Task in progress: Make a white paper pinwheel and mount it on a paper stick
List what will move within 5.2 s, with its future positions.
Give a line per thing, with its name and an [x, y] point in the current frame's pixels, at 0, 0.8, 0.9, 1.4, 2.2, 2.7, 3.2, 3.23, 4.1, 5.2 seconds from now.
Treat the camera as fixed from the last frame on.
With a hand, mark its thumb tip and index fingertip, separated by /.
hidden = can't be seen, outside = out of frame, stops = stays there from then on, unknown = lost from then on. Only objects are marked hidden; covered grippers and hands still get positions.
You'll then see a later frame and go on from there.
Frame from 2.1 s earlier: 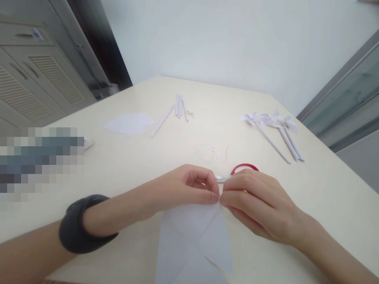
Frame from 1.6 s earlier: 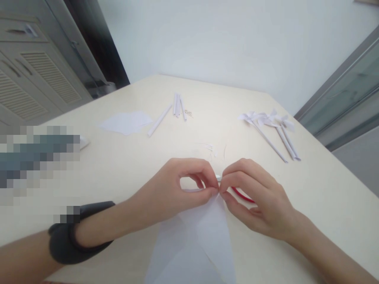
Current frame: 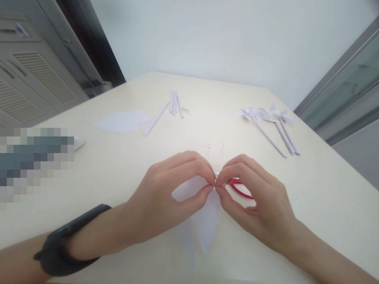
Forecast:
white paper square with diagonal slits: [192, 213] [198, 211] [197, 211] [187, 207] [186, 207] [189, 198] [193, 201] [193, 201] [198, 206] [196, 205]
left hand: [206, 186]/[216, 189] [210, 186]/[218, 187] [208, 184]/[217, 187] [206, 177]/[213, 182] [199, 218]/[205, 230] [211, 185]/[210, 186] [215, 190]/[212, 190] [215, 190]/[212, 190] [208, 181]/[216, 186] [207, 181]/[211, 184]
right hand: [226, 188]/[223, 191] [225, 188]/[223, 190] [225, 188]/[222, 189] [238, 169]/[238, 171] [226, 182]/[223, 189] [229, 182]/[225, 185] [224, 188]/[220, 193] [224, 188]/[220, 193] [229, 186]/[224, 190] [229, 184]/[225, 187]

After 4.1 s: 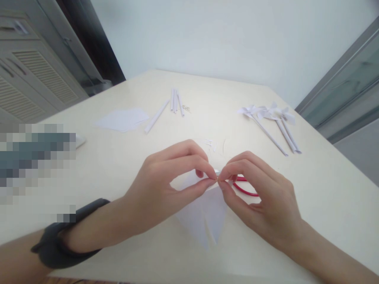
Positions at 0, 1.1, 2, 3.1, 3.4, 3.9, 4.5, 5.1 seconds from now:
white paper square with diagonal slits: [198, 201] [197, 200] [198, 202] [196, 205] [202, 202] [199, 182] [200, 191] [204, 195]
red-handled scissors: [227, 174] [227, 174] [227, 174] [227, 174] [227, 174] [229, 173] [239, 144] [231, 170]
left hand: [208, 177]/[216, 181] [207, 177]/[211, 180] [208, 179]/[214, 182] [207, 178]/[214, 181] [207, 180]/[214, 182] [199, 162]/[204, 165] [204, 168]/[206, 173] [200, 176]/[207, 177]
right hand: [229, 182]/[224, 185] [229, 180]/[225, 183] [227, 183]/[224, 185] [225, 184]/[221, 184] [227, 184]/[220, 186] [245, 174]/[240, 174] [241, 162]/[250, 142] [238, 181]/[238, 164]

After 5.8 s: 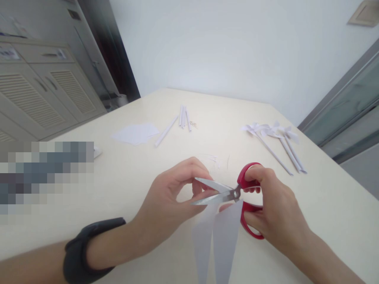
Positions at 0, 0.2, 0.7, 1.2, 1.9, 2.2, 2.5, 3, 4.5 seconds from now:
white paper square with diagonal slits: [214, 219] [215, 219] [218, 222] [213, 219] [208, 222] [210, 221] [209, 218] [212, 212] [213, 227]
red-handled scissors: [235, 193] [235, 193] [236, 194] [236, 196] [235, 197] [235, 199] [242, 193] [232, 178] [231, 182]
left hand: [219, 197]/[214, 198] [219, 199]/[215, 198] [216, 197]/[215, 197] [214, 195]/[216, 196] [213, 198]/[217, 197] [209, 199]/[216, 199] [209, 194]/[212, 196] [213, 191]/[214, 197] [220, 191]/[219, 190]
right hand: [247, 201]/[245, 187] [238, 201]/[245, 188] [247, 202]/[247, 188] [251, 202]/[247, 190] [245, 205]/[247, 191] [246, 205]/[246, 192] [233, 195]/[253, 187] [244, 186]/[244, 183] [223, 201]/[226, 198]

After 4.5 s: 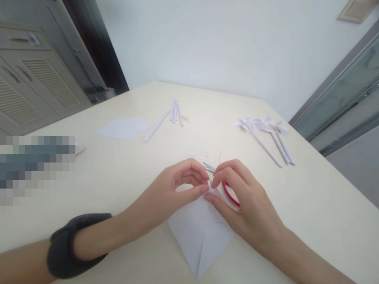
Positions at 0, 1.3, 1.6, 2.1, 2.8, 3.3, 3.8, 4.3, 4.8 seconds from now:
white paper square with diagonal slits: [201, 221] [205, 191] [205, 190] [214, 206] [201, 227] [198, 223] [207, 224] [206, 225] [202, 224]
left hand: [209, 184]/[208, 184] [202, 171]/[198, 162] [199, 167]/[196, 160] [209, 178]/[207, 165] [213, 194]/[217, 201] [208, 188]/[213, 198] [208, 187]/[212, 201] [208, 185]/[215, 197] [205, 189]/[204, 205]
right hand: [212, 194]/[215, 192] [228, 176]/[229, 172] [232, 175]/[233, 178] [233, 177]/[229, 176] [219, 190]/[212, 185] [218, 187]/[215, 188] [217, 187]/[210, 188] [219, 188]/[212, 188] [216, 191]/[215, 193]

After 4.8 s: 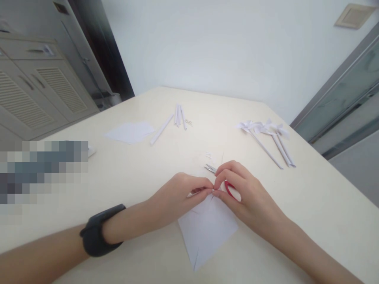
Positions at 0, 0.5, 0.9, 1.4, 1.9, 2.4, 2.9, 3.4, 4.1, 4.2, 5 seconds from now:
white paper square with diagonal slits: [207, 221] [206, 222] [207, 223] [207, 216] [208, 215] [207, 213] [208, 213] [209, 216] [205, 218] [205, 219] [209, 218]
left hand: [208, 189]/[208, 204] [210, 189]/[211, 203] [209, 191]/[215, 202] [209, 190]/[214, 199] [210, 188]/[218, 190] [211, 184]/[216, 185] [211, 186]/[216, 184] [210, 189]/[215, 186] [207, 189]/[217, 187] [208, 188]/[217, 186] [208, 190]/[211, 199]
right hand: [219, 190]/[218, 192] [218, 192]/[218, 192] [219, 191]/[219, 192] [220, 189]/[219, 190] [219, 188]/[217, 189] [221, 185]/[215, 188] [224, 184]/[215, 188] [221, 185]/[214, 189] [220, 186]/[214, 192] [221, 186]/[214, 191] [217, 188]/[217, 193]

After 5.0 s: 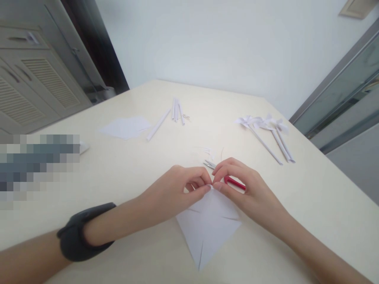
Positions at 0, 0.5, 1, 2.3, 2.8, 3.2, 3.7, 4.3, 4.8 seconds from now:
white paper square with diagonal slits: [208, 215] [200, 226] [206, 221] [199, 218] [199, 220] [199, 217] [194, 211] [198, 211] [198, 212]
left hand: [207, 187]/[211, 196] [209, 193]/[210, 202] [214, 189]/[214, 197] [212, 188]/[215, 197] [213, 189]/[216, 196] [214, 187]/[215, 196] [207, 185]/[212, 193] [213, 184]/[214, 193] [215, 184]/[211, 196]
right hand: [216, 184]/[217, 190] [211, 194]/[215, 195] [214, 188]/[218, 190] [215, 184]/[217, 192] [214, 186]/[220, 191] [213, 186]/[217, 190] [214, 184]/[216, 188] [218, 183]/[218, 187] [217, 184]/[217, 188]

